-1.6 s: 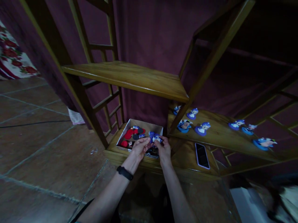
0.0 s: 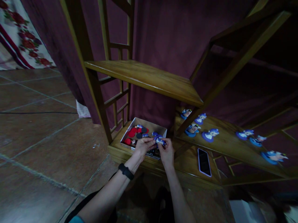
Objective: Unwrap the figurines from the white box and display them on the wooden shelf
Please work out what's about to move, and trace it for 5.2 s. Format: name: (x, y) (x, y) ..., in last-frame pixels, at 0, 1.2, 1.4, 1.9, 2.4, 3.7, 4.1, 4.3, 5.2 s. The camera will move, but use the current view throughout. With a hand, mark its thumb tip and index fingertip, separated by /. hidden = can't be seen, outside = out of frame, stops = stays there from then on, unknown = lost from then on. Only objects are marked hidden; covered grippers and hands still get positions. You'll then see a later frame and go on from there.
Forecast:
purple and white figurine with round base: (160, 142) (158, 141) (159, 141) (159, 140) (157, 141) (158, 139) (155, 138) stops
right hand: (160, 143)/(161, 141) (159, 144)/(160, 141) (160, 143)/(160, 140) (158, 142)/(159, 138) (158, 143)/(158, 139) (160, 140)/(159, 137) (157, 141)/(156, 138) stops

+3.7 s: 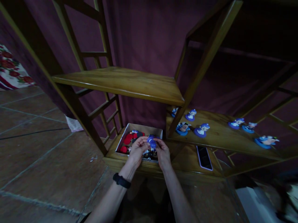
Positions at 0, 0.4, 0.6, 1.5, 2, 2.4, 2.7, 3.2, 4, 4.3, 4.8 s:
purple and white figurine with round base: (152, 142) (149, 142) (149, 144) (149, 143) (150, 143) (151, 143) (153, 144) (154, 146) (148, 148) (151, 161) (193, 201)
left hand: (151, 144)/(149, 139) (148, 146)/(146, 142) (148, 146)/(145, 142) (148, 146)/(146, 142) (149, 148)/(148, 145) (150, 148)/(148, 145) (153, 148)/(150, 142) (153, 149)/(150, 146) (147, 151)/(145, 148) (150, 169)/(147, 161) (191, 215)/(185, 196)
right hand: (155, 144)/(154, 140) (152, 145)/(152, 142) (151, 146)/(150, 142) (152, 146)/(151, 142) (153, 147)/(153, 144) (153, 147)/(153, 142) (153, 148)/(153, 141) (154, 149)/(153, 145) (152, 152)/(151, 146) (156, 168)/(155, 161) (200, 218)/(197, 204)

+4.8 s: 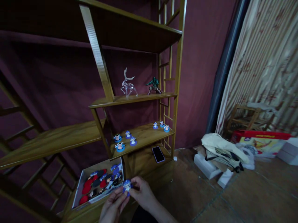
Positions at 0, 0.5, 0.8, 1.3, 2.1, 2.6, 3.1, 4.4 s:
purple and white figurine with round base: (127, 186) (144, 184) (149, 184) (154, 175) (154, 166) (159, 130) stops
left hand: (128, 195)/(124, 188) (145, 189)/(140, 182) (149, 188)/(145, 182) (153, 180)/(149, 174) (151, 175)/(149, 169) (146, 183)/(145, 178) (139, 192)/(138, 185) (136, 196)/(135, 189)
right hand: (130, 192)/(128, 186) (146, 188)/(142, 182) (151, 188)/(147, 183) (156, 176)/(151, 170) (155, 168)/(151, 162) (160, 131)/(159, 128) (160, 131)/(156, 129) (158, 128)/(157, 126)

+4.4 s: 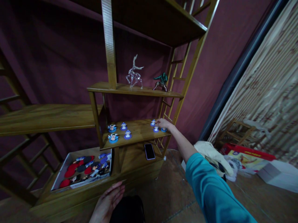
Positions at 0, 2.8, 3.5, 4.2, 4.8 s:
purple and white figurine with round base: (156, 129) (155, 129) (154, 129) (155, 128) (126, 161)
right hand: (156, 126)/(155, 124) (154, 130)/(154, 130) (156, 128)/(156, 126) (156, 129)/(155, 126) (127, 163)/(125, 156)

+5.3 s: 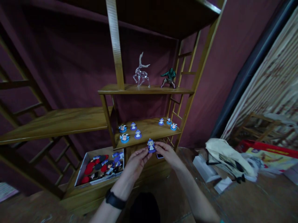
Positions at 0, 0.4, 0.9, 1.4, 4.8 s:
purple and white figurine with round base: (151, 146) (158, 145) (162, 142) (163, 132) (166, 129)
left hand: (149, 151)/(148, 149) (163, 148)/(161, 144) (172, 147)/(169, 143) (170, 134)/(167, 132) (169, 135)/(166, 124)
right hand: (156, 147)/(152, 144) (164, 146)/(161, 143) (172, 144)/(169, 141) (177, 142)/(173, 139) unknown

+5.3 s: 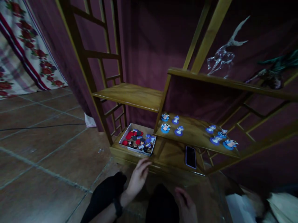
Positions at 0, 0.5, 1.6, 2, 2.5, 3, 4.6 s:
small purple figurine piece: (140, 138) (140, 138) (140, 138) (139, 137) (140, 139) (147, 135) hidden
left hand: (146, 169)/(152, 164) (134, 133)/(133, 131) (125, 130)/(125, 127) stops
right hand: (177, 193)/(175, 191) (148, 155)/(146, 153) (141, 144)/(140, 141) (139, 140)/(138, 140) (140, 140)/(139, 139) (148, 139)/(146, 137) unknown

